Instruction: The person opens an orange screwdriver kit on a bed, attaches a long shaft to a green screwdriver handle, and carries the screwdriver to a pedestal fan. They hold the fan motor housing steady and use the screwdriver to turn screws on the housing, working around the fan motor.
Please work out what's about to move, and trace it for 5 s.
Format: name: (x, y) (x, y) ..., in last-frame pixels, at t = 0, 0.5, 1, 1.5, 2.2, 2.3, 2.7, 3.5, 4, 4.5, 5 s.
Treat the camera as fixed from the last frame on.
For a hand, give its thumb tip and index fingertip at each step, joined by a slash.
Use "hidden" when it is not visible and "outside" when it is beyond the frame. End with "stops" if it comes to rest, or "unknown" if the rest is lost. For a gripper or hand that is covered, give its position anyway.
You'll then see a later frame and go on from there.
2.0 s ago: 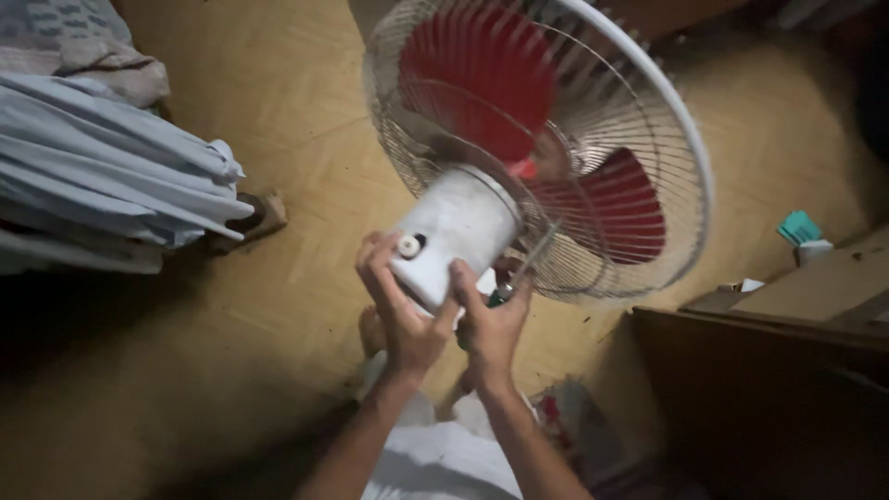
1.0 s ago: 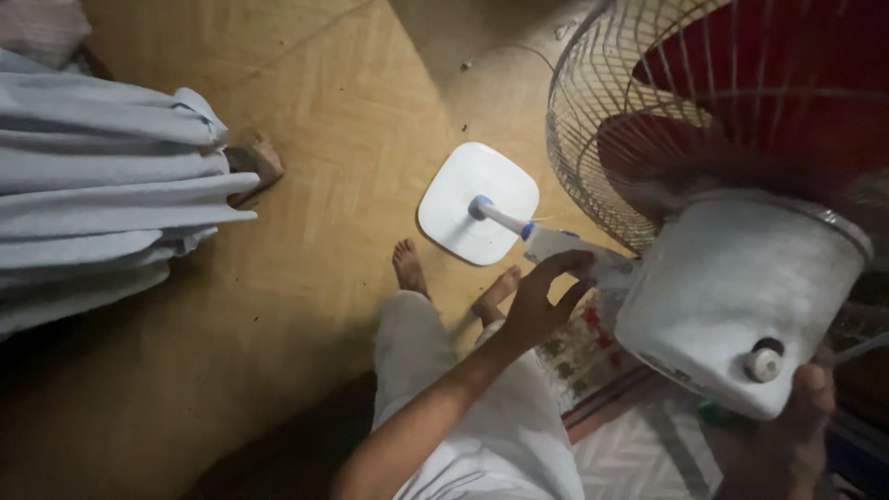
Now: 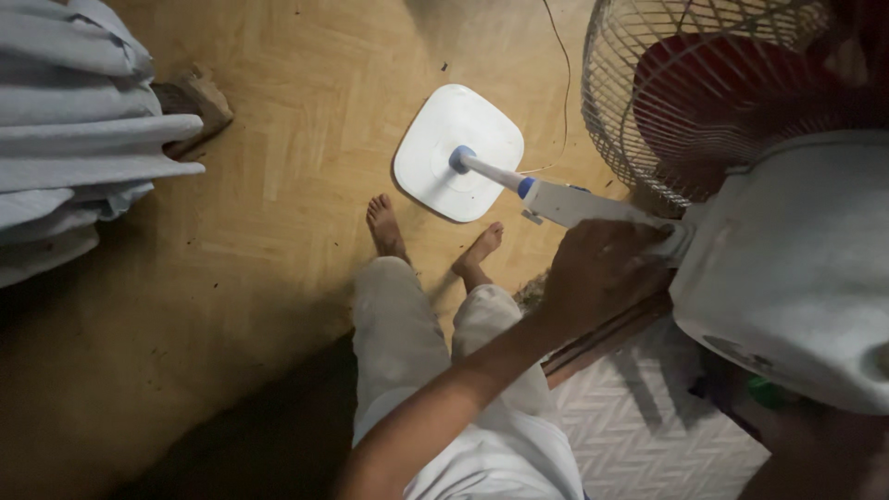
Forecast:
white pedestal fan with red blades: (806, 174) (822, 160) (775, 110) (607, 145) (506, 111) (521, 96) (550, 68) (495, 59) (500, 64) (520, 58) (522, 53)
green-handled screwdriver: (764, 392) (754, 372) (737, 280) (630, 298) (540, 231) (547, 228) (558, 223) (591, 234) (587, 224) (597, 218) (592, 216)
left hand: (664, 276)/(664, 233) (622, 261)/(635, 224) (714, 213)/(666, 148) (509, 239)/(492, 171) (450, 217)/(432, 145) (455, 203)/(447, 168) (468, 168)/(467, 149) (395, 153)/(406, 138) (401, 173)/(412, 142) (422, 172)/(430, 137) (419, 161)/(430, 141)
right hand: (886, 367)/(843, 314) (851, 331)/(811, 289) (698, 262)/(710, 207) (588, 329)/(656, 205) (521, 204)/(532, 193) (528, 200)/(539, 188) (540, 198)/(541, 191) (596, 262)/(592, 232) (606, 249)/(593, 215) (612, 250)/(612, 209) (603, 249)/(607, 209)

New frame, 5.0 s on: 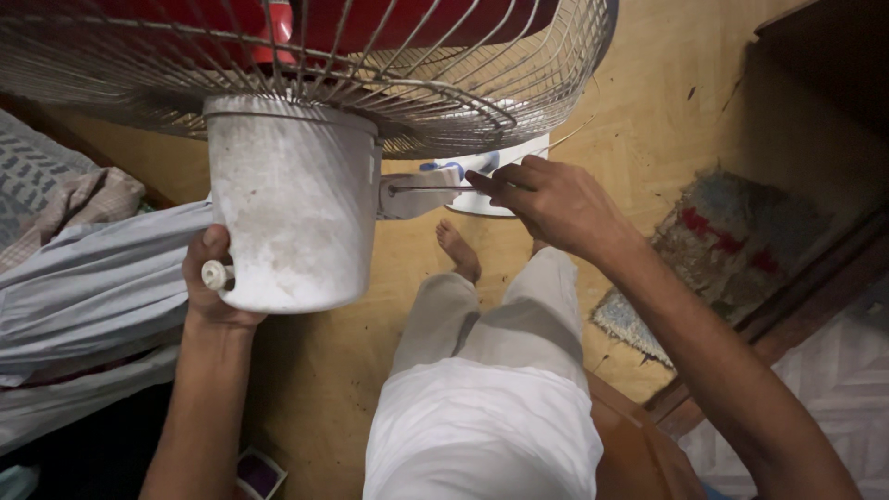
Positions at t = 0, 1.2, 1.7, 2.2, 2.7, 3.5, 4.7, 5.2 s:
white pedestal fan with red blades: (292, 122) (287, 139) (282, 144) (284, 147) (284, 148) (284, 153) (274, 162) (274, 165)
left hand: (216, 230)/(268, 206) (215, 255)/(266, 218) (204, 256)/(260, 221) (205, 263)/(259, 239) (210, 262)/(264, 227) (205, 266)/(261, 232) (194, 270)/(251, 233) (201, 272)/(256, 236)
right hand: (519, 209)/(474, 176) (496, 203)/(493, 183) (504, 196)/(500, 186) (496, 200)/(492, 154) (499, 201)/(493, 179) (498, 202)/(493, 202) (495, 191)/(497, 175) (507, 205)/(503, 189)

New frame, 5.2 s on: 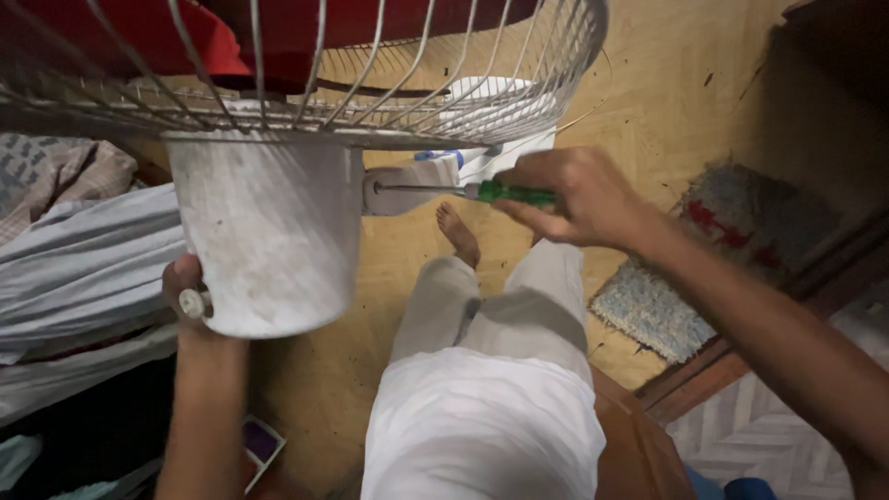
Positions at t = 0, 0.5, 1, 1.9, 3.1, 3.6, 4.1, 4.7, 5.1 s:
white pedestal fan with red blades: (264, 149) (273, 150) (273, 149) (298, 124) (315, 66) stops
green-handled screwdriver: (472, 190) (473, 192) (475, 192) (473, 180) (500, 151) (495, 157) (486, 151) (480, 157) (487, 162)
left hand: (188, 261)/(246, 223) (190, 267)/(248, 231) (194, 266)/(249, 220) (226, 229)/(273, 210) (280, 171)/(323, 124) (274, 184)/(314, 132) stops
right hand: (506, 203)/(503, 184) (502, 201)/(504, 179) (504, 196)/(502, 188) (505, 199)/(511, 176) (538, 162)/(528, 144) (518, 169)/(522, 148) (515, 154)/(507, 130) (521, 160)/(498, 152) (527, 177)/(503, 149)

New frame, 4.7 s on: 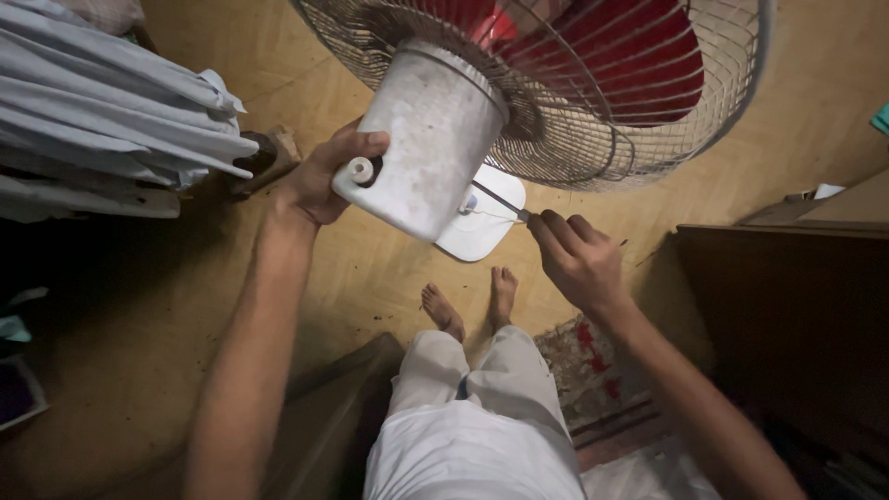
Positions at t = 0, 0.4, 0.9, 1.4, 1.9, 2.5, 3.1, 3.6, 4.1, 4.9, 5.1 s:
white pedestal fan with red blades: (451, 83) (451, 84) (448, 84) (440, 92) (447, 88) (451, 83) (452, 84) (427, 89) (404, 89) (405, 83) (406, 82)
green-handled screwdriver: (518, 212) (516, 218) (532, 243) (516, 209) (515, 208) (524, 209) (522, 211) (506, 232) (503, 238) (506, 225) (509, 224)
left hand: (375, 140)/(405, 123) (377, 139)/(404, 122) (372, 141)/(402, 126) (365, 149)/(392, 128) (369, 150)/(397, 124) (376, 142)/(404, 124) (377, 144)/(408, 125) (339, 156)/(377, 152) (295, 160)/(337, 159) (296, 152)/(339, 159) (300, 151)/(340, 160)
right hand: (544, 229)/(534, 215) (537, 244)/(534, 216) (556, 247)/(552, 228) (459, 184)/(465, 189) (459, 181)/(467, 200) (463, 180)/(473, 202) (460, 177)/(466, 187) (442, 202)/(452, 191) (436, 193)/(440, 204) (437, 191)/(449, 205) (438, 190)/(452, 199)

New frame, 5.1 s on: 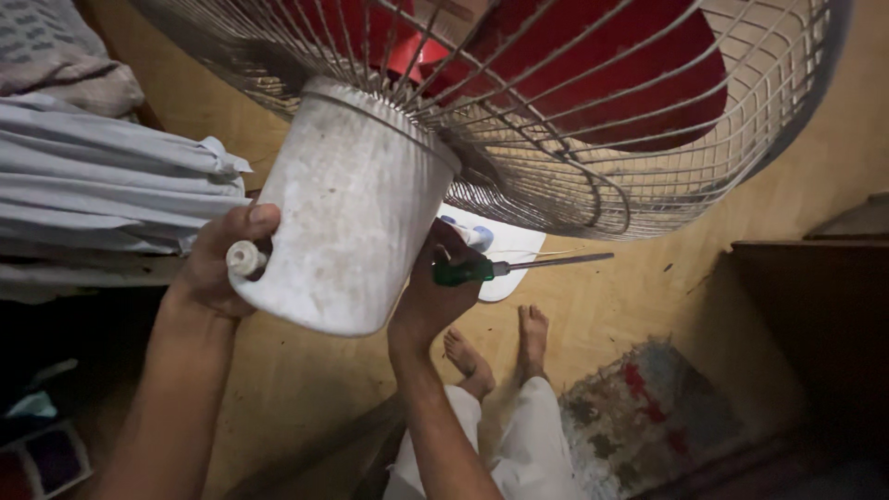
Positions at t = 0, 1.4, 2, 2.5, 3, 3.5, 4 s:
white pedestal fan with red blades: (378, 125) (340, 150) (333, 151) stops
green-handled screwdriver: (514, 267) (498, 272) (487, 267) (491, 265) stops
left hand: (264, 211)/(317, 215) (218, 237)/(269, 223) (211, 219)/(262, 213) (195, 230)/(238, 230) (206, 230)/(269, 216) (197, 226)/(259, 223) (198, 223)/(271, 229)
right hand: (429, 236)/(445, 245) (418, 243)/(431, 257) (407, 239)/(420, 245) (411, 238)/(433, 243) (406, 244)/(430, 259) stops

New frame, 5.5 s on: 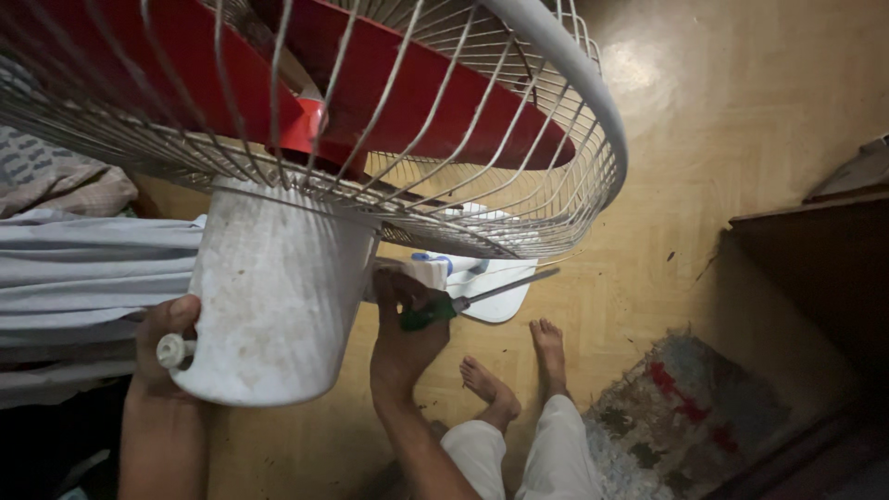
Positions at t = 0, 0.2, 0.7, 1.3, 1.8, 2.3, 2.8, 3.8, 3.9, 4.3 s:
left hand: (186, 301)/(236, 300) (182, 308)/(243, 285) (187, 309)/(253, 285) (182, 322)/(221, 304) (188, 303)/(249, 277) (195, 305)/(254, 279) (205, 303)/(262, 283) (199, 303)/(258, 281) (214, 298)/(275, 287) (198, 308)/(262, 286)
right hand: (380, 282)/(398, 289) (383, 283)/(397, 287) (387, 287)/(405, 304) (384, 280)/(400, 279) (386, 283)/(401, 271) (390, 279)/(402, 285) (392, 277)/(400, 280) (395, 280)/(402, 293) (395, 285)/(406, 291) (399, 280)/(416, 298)

